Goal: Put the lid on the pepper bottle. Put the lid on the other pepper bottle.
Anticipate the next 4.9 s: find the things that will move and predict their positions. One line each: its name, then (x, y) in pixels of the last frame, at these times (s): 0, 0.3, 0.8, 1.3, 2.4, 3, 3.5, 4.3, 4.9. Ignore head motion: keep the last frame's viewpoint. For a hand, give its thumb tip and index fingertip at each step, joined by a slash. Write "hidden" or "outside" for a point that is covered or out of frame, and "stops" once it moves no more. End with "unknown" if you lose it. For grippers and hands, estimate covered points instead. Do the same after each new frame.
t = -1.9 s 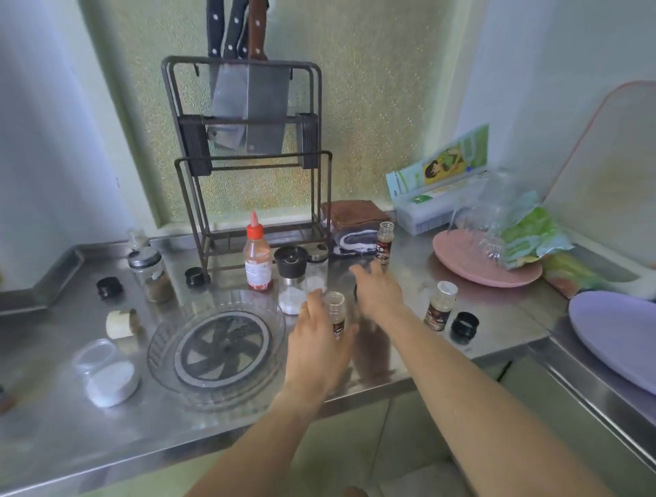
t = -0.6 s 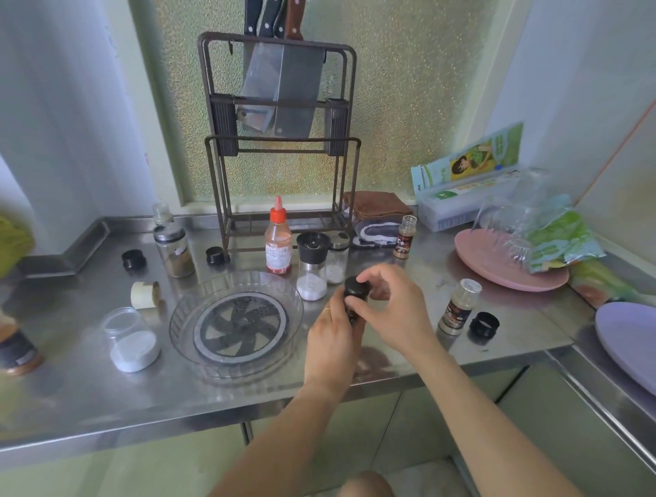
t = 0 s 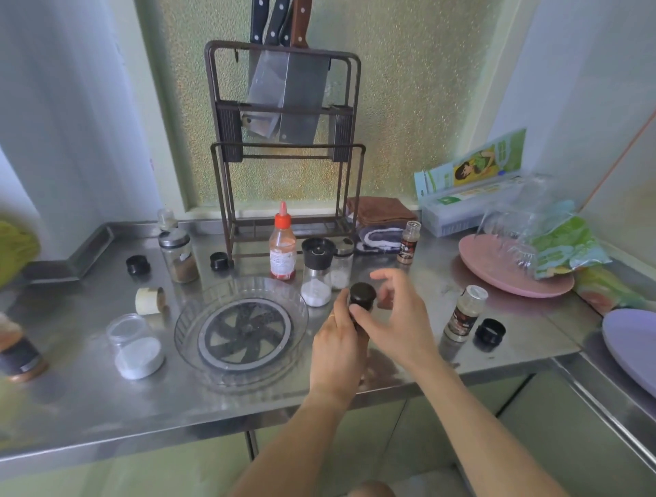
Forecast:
pepper bottle with dark label: (464, 314) (464, 314) (464, 314) (464, 314) (415, 309) (413, 318) stops
black pepper bottle cap: (490, 333) (490, 333) (490, 333) (490, 333) (433, 279) (423, 293) stops
left hand: (360, 318)/(346, 287) (363, 324)/(353, 291) (359, 325)/(354, 299) (423, 346)/(413, 316) (422, 326)/(412, 315) (417, 324)/(413, 308) (414, 325)/(411, 314) (416, 328)/(414, 311) (409, 335)/(413, 313)
right hand: (355, 309)/(372, 277) (360, 309)/(369, 277) (357, 309)/(368, 284) (425, 309)/(435, 282) (425, 291)/(441, 275) (414, 306)/(425, 291) (409, 307)/(423, 290) (417, 310)/(428, 287) (405, 322)/(422, 293)

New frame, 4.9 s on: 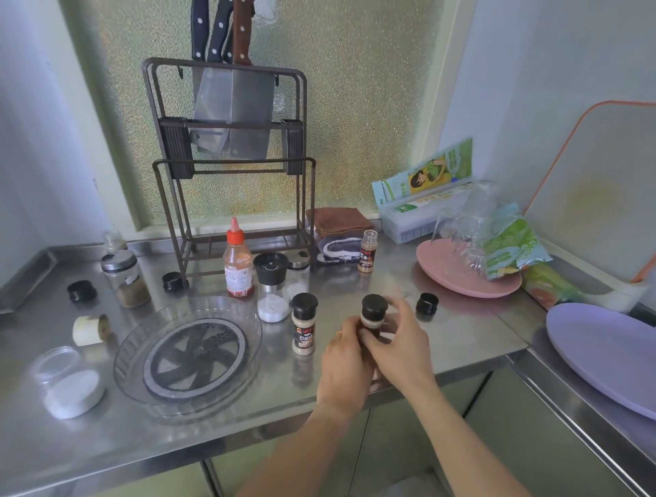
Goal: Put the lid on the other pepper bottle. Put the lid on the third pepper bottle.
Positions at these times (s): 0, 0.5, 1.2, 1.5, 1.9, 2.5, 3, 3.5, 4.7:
pepper bottle with dark label: (371, 329) (344, 317) stops
black pepper bottle cap: (374, 306) (345, 292) stops
pepper bottle with brown label: (368, 252) (368, 252) (371, 241) (372, 242) (425, 279) (293, 367) (292, 357) stops
black pepper bottle cap: (427, 304) (427, 304) (427, 299) (435, 284) (469, 248) (296, 355) (288, 344) stops
left hand: (364, 346)/(367, 323) (349, 380)/(351, 334) (391, 244)/(362, 239) (380, 249)/(370, 244) (444, 279)/(432, 262) (308, 376)/(294, 351) (296, 368)/(285, 339) (293, 370)/(285, 343) (294, 368)/(286, 345)
right hand: (359, 332)/(375, 303) (335, 329)/(343, 310) (421, 314)/(423, 297) (430, 302)/(429, 283) (454, 261)/(466, 240) (296, 367)/(301, 344) (286, 359)/(294, 339) (281, 356)/(288, 338) (279, 356)/(288, 337)

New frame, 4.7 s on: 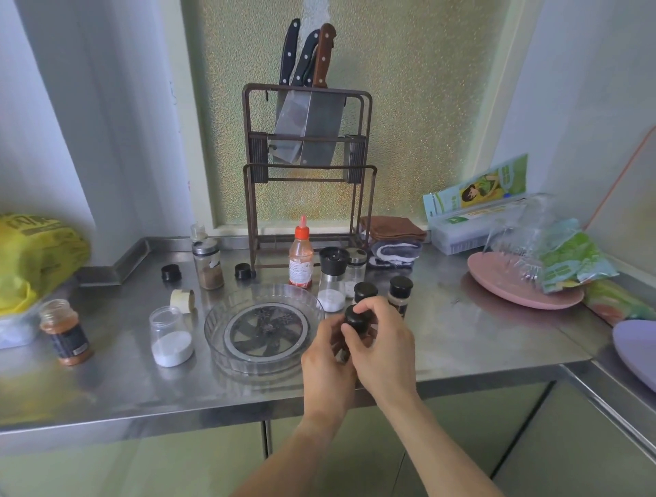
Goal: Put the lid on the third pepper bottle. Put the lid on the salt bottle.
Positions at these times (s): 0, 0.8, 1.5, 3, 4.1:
pepper bottle with brown label: (350, 340) (423, 339) (423, 339) hidden hidden
black pepper bottle cap: (357, 318) (430, 306) hidden hidden hidden
cream salt bottle lid: (181, 301) (181, 301) (181, 296) (166, 307) (160, 313)
left hand: (356, 345)/(352, 320) (342, 320)/(339, 323) (183, 335)/(146, 302) (181, 338)/(163, 318) (180, 336)/(164, 315)
right hand: (345, 330)/(354, 312) (409, 315)/(444, 312) (175, 298)/(169, 277) (178, 311)/(138, 314) (158, 318)/(174, 306)

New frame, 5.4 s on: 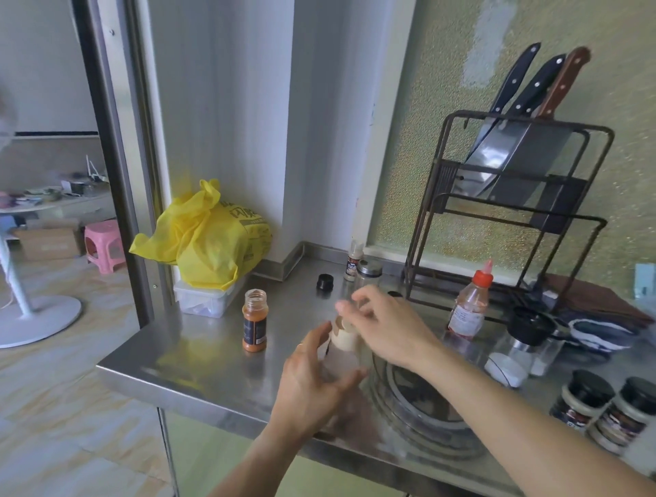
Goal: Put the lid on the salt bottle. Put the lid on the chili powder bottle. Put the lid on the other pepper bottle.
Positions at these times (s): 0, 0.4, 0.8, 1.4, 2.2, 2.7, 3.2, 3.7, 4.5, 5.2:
chili powder bottle: (254, 322) (254, 322) (254, 322) (265, 327) (268, 333) (268, 333) (268, 334) (276, 341) stops
black chili bottle cap: (325, 283) (325, 283) (319, 289) (274, 287) (272, 313) stops
pepper bottle with black and white label: (354, 261) (354, 261) (354, 261) (354, 261) (354, 261) (354, 261) (354, 261) (354, 261) (351, 264) (339, 281)
black pepper bottle cap: (395, 295) (395, 295) (395, 295) (395, 295) (395, 295) (395, 295) (395, 295) (395, 295) (388, 296) (350, 240)
left hand: (366, 367)/(337, 325) (274, 304)/(251, 274) (277, 335)/(249, 298) (281, 337)/(266, 314) (284, 339)/(270, 323) (283, 339)/(271, 323) (284, 340)/(271, 329) (313, 225)/(305, 206) (350, 264)/(360, 254) (343, 295)/(334, 275)
right hand: (336, 305)/(350, 298) (330, 262)/(320, 253) (329, 290)/(319, 282) (276, 302)/(271, 278) (257, 310)/(287, 305) (264, 314)/(285, 308) (265, 319)/(269, 300) (395, 242)/(391, 235) (408, 304)/(397, 293) (343, 254)/(350, 235)

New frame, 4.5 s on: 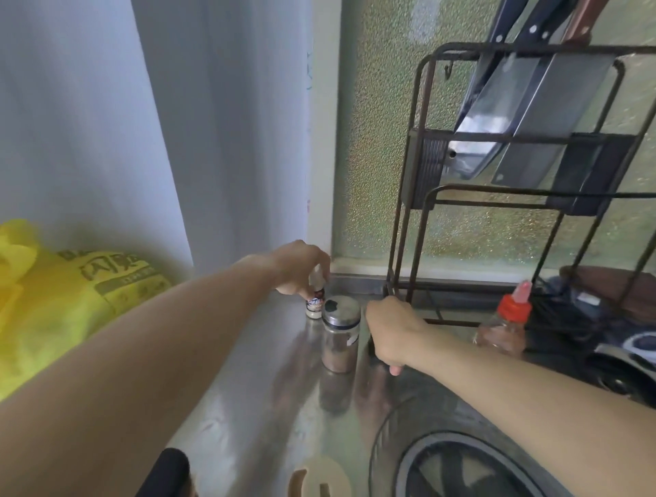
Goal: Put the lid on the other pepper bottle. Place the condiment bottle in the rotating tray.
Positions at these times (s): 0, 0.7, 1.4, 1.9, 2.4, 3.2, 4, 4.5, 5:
round glass salt bottle: outside outside outside outside outside outside outside outside (352, 468)
cream salt bottle lid: (320, 480) (320, 480) (320, 480) (320, 480) (320, 480) (320, 480) (320, 480) (320, 480) (348, 412)
pepper bottle with black and white label: (315, 295) (291, 375) (449, 389) outside outside outside outside stops
black pepper bottle cap: (375, 348) (290, 324) (512, 309) outside outside outside outside outside outside
salt grinder with black top: (603, 432) (603, 432) (603, 432) (603, 432) (603, 432) (603, 432) (603, 432) (609, 427) (581, 413)
left hand: (314, 297)/(325, 278) (301, 410)/(279, 368) (520, 418)/(460, 333) outside outside outside outside outside/(361, 477) outside/(386, 406)
right hand: (405, 353)/(386, 333) (285, 349)/(292, 303) (524, 368)/(457, 301) outside outside outside outside (651, 437)/(612, 345) (603, 451)/(583, 357)

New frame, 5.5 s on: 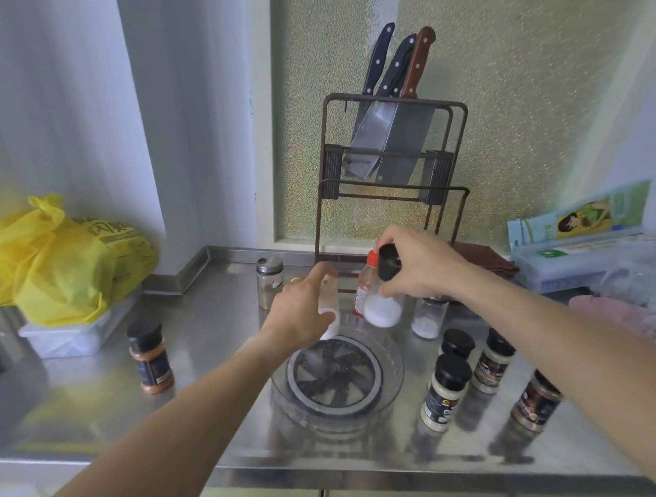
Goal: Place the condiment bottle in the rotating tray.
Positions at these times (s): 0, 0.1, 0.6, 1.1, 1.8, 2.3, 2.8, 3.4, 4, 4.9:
chili powder bottle: (153, 367) (153, 367) (153, 367) (153, 367) (153, 367) (153, 367) (153, 367) (153, 367) (161, 350) (287, 358)
black chili bottle cap: (145, 335) (145, 335) (145, 335) (145, 335) (145, 335) (145, 335) (145, 335) (145, 335) (151, 321) (296, 323)
salt grinder with black top: (385, 288) (365, 302) (357, 313) stops
steel-topped shaker of brown spice: (270, 283) (270, 283) (270, 283) (270, 283) (282, 265) (296, 330) (299, 329) (274, 325) stops
steel-topped shaker of white seasoning: (429, 316) (429, 316) (429, 316) (426, 310) (423, 285) (378, 345) (382, 349) stops
sauce bottle with red nozzle: (367, 284) (367, 284) (367, 284) (367, 284) (367, 284) (367, 284) (367, 284) (369, 267) (389, 237) (327, 323)
left hand: (331, 311)/(332, 273) (330, 313)/(332, 274) (346, 305)/(332, 267) (288, 276)/(292, 249) (294, 274)/(296, 226) (314, 332)/(306, 280) (328, 331)/(304, 279) (193, 304)/(183, 289) (167, 351)/(167, 313) (301, 358)/(284, 316)
right hand: (380, 296)/(382, 247) (359, 309)/(365, 262) (345, 317)/(354, 267) (404, 297)/(413, 272) (414, 298)/(417, 254) (370, 356)/(383, 285) (358, 343)/(384, 308) (351, 269)/(368, 263) (376, 235)/(392, 226) (315, 314)/(330, 303)

